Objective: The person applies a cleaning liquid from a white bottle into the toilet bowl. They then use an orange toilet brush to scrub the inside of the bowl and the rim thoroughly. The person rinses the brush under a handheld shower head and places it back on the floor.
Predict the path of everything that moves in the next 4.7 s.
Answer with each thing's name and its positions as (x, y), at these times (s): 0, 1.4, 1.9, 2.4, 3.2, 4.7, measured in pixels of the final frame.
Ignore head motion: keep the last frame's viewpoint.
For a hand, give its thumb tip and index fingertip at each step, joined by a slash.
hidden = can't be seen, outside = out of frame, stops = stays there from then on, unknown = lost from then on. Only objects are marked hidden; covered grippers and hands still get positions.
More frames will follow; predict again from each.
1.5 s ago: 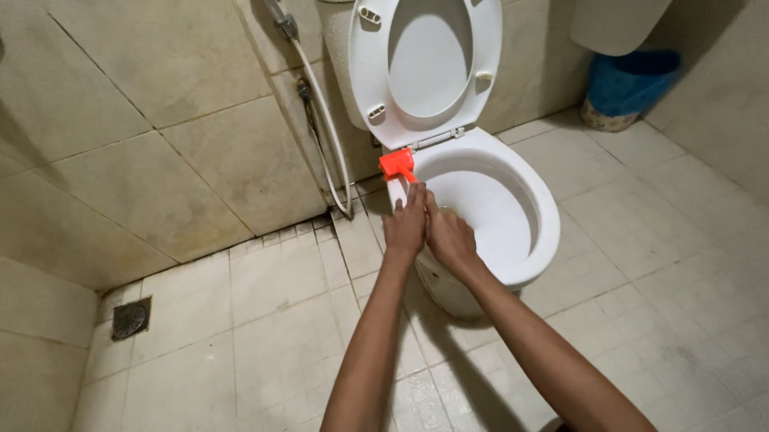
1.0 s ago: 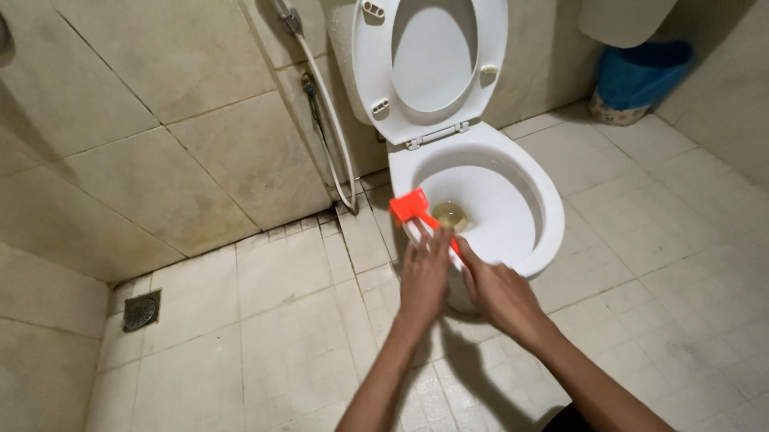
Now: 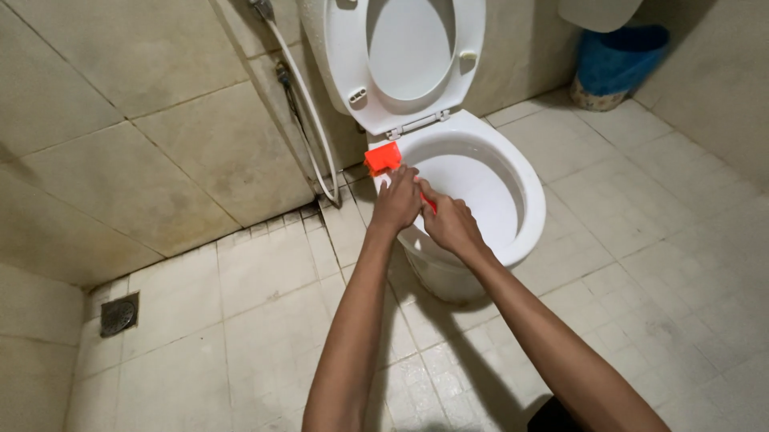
orange toilet brush: (384, 158) (383, 169) (468, 252) (405, 214) (378, 151) (438, 137)
left hand: (416, 187)/(413, 173) (418, 188)/(411, 177) (533, 287)/(511, 271) (454, 236)/(441, 221) (418, 175)/(410, 163) (459, 160)/(451, 151)
right hand: (425, 206)/(419, 177) (433, 217)/(426, 192) (563, 338)/(555, 302) (481, 270)/(469, 239) (425, 205)/(420, 179) (487, 185)/(481, 160)

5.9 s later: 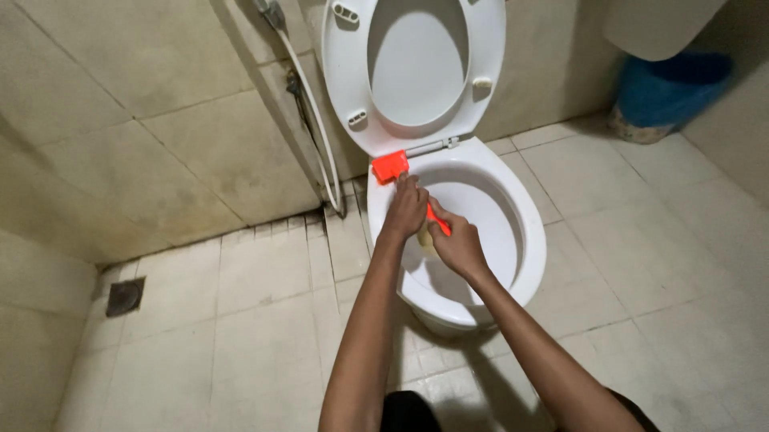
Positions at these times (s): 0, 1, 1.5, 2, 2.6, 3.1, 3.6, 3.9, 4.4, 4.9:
orange toilet brush: (390, 167) (452, 152) (401, 163) (447, 150) (411, 167) (451, 160) (399, 172) (417, 174) (425, 174) (403, 175)
left hand: (424, 192)/(416, 180) (489, 181)/(484, 176) (430, 184)/(421, 172) (476, 177)/(471, 166) (437, 190)/(428, 178) (471, 185)/(465, 175) (438, 192)/(430, 187) (445, 199)/(438, 190) (449, 201)/(440, 189) (432, 204)/(419, 188)
right hand: (432, 224)/(433, 197) (496, 206)/(499, 183) (449, 215)/(446, 188) (495, 207)/(495, 184) (455, 224)/(452, 197) (487, 221)/(487, 199) (452, 222)/(450, 196) (462, 235)/(460, 207) (459, 237)/(460, 210) (446, 240)/(442, 226)

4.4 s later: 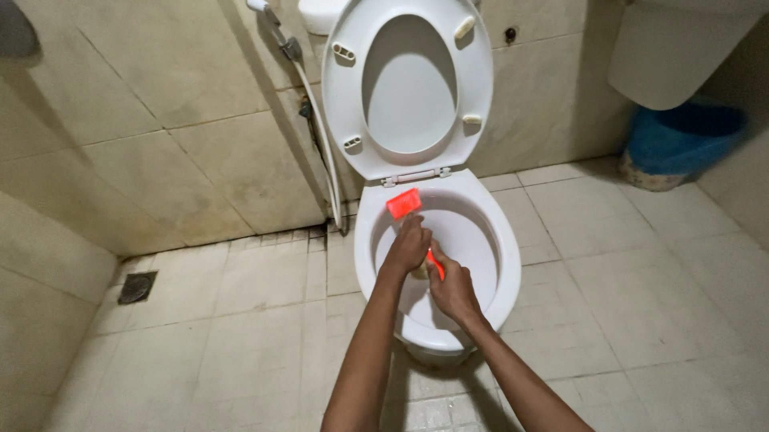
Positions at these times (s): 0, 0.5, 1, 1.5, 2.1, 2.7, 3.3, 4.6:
orange toilet brush: (405, 204) (382, 203) (442, 192) (443, 181) (476, 195) (456, 174) (462, 186) (479, 199)
left hand: (428, 231)/(423, 219) (410, 233)/(400, 216) (466, 225)/(459, 208) (468, 198)/(463, 190) (517, 222)/(514, 228) (487, 192)/(478, 186) (497, 208)/(492, 203) (509, 225)/(499, 212)
right hand: (429, 266)/(433, 241) (415, 268)/(414, 254) (469, 256)/(472, 231) (476, 231)/(478, 212) (523, 245)/(522, 219) (495, 219)/(493, 206) (510, 231)/(507, 211) (519, 259)/(521, 237)

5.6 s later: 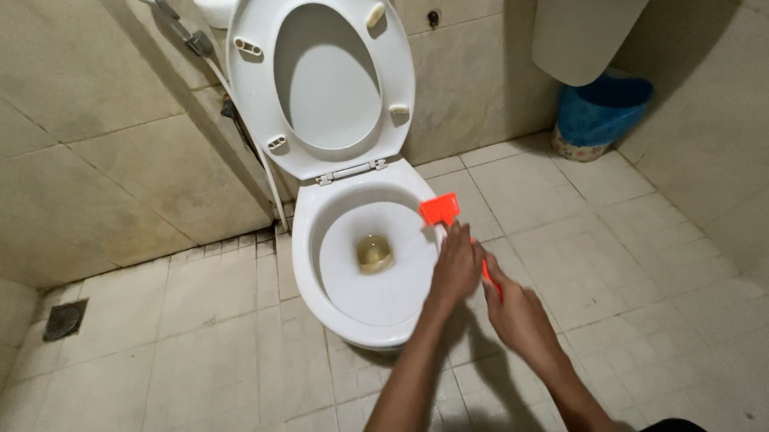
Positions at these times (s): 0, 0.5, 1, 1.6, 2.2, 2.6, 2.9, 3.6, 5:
orange toilet brush: (441, 210) (436, 194) (444, 222) (417, 183) (437, 210) (428, 191) (450, 231) (421, 187) (417, 179)
left hand: (477, 242)/(464, 225) (468, 227)/(459, 212) (478, 265)/(467, 244) (444, 199)/(441, 203) (473, 224)/(470, 230) (456, 203)/(454, 206) (493, 264)/(489, 265) (452, 211)/(448, 214) (447, 198)/(439, 190)
right hand: (488, 281)/(491, 255) (477, 266)/(480, 237) (487, 308)/(490, 273) (455, 227)/(454, 205) (485, 254)/(484, 237) (469, 237)/(468, 217) (511, 293)/(507, 268) (464, 237)/(460, 210) (462, 233)/(457, 204)

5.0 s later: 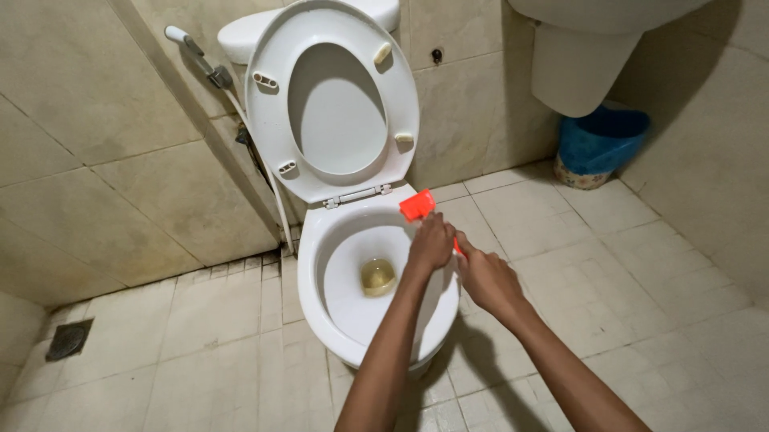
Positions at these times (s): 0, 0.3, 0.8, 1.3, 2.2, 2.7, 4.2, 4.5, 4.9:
orange toilet brush: (418, 205) (434, 221) (408, 192) (432, 223) (419, 206) (418, 204) (403, 196) (438, 219) (404, 195)
left hand: (448, 224)/(440, 216) (473, 247)/(465, 243) (436, 209)/(427, 198) (471, 250)/(459, 237) (455, 230)/(449, 227) (454, 226)/(446, 221) (434, 213)/(426, 205) (478, 245)/(469, 239) (438, 218)/(438, 220)
right hand: (462, 258)/(458, 230) (486, 278)/(483, 248) (445, 237)/(443, 215) (483, 285)/(479, 254) (469, 263)/(464, 233) (466, 262)/(461, 231) (447, 244)/(441, 217) (490, 277)/(485, 247) (452, 242)/(443, 216)

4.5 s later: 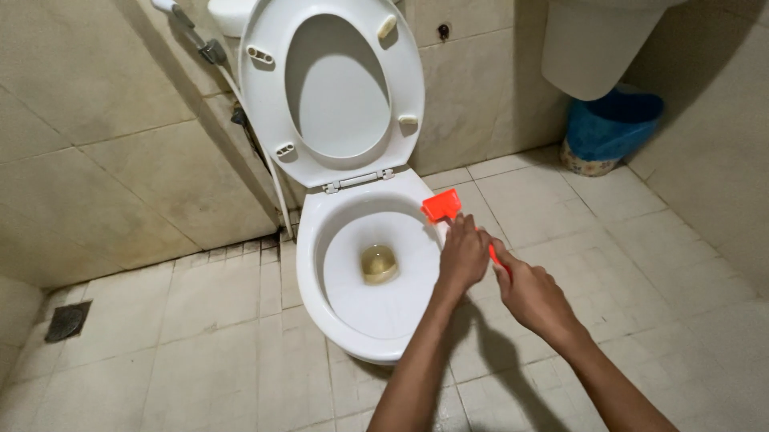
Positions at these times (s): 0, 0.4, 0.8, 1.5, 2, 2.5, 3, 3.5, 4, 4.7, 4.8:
orange toilet brush: (442, 206) (407, 181) (405, 177) (416, 185) (431, 202) (417, 187) (420, 189) (425, 194) (415, 183) (416, 185) (415, 179)
left hand: (483, 233)/(474, 227) (442, 206)/(442, 207) (443, 200)/(437, 202) (449, 204)/(438, 194) (466, 230)/(457, 221) (453, 207)/(441, 196) (458, 211)/(452, 208) (462, 213)/(451, 204) (453, 200)/(444, 193) (457, 209)/(453, 206) (453, 191)/(445, 191)
right hand: (495, 267)/(491, 236) (456, 230)/(447, 204) (454, 226)/(447, 203) (466, 240)/(459, 208) (483, 269)/(477, 234) (465, 239)/(458, 212) (467, 242)/(463, 214) (477, 247)/(474, 218) (463, 223)/(462, 202) (469, 227)/(463, 204) (464, 215)/(458, 194)

